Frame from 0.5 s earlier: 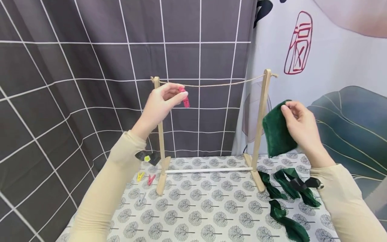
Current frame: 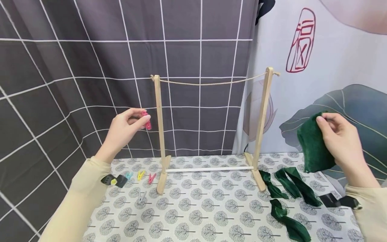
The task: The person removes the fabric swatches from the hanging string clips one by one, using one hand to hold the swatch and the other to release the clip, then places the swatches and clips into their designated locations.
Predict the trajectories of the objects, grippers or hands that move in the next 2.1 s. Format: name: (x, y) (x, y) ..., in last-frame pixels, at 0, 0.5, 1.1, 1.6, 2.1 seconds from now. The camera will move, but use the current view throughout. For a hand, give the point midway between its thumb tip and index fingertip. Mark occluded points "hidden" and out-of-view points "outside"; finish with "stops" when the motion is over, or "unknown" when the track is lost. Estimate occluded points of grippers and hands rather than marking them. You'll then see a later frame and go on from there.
red clothespin: (147, 122) (127, 138) (120, 163) (123, 178) (125, 188)
dark green velvet fabric swatch: (315, 144) (337, 164) (339, 191) (332, 207) (320, 214)
left hand: (150, 115) (130, 133) (123, 158) (125, 173) (128, 182)
right hand: (322, 118) (340, 139) (339, 165) (330, 181) (316, 192)

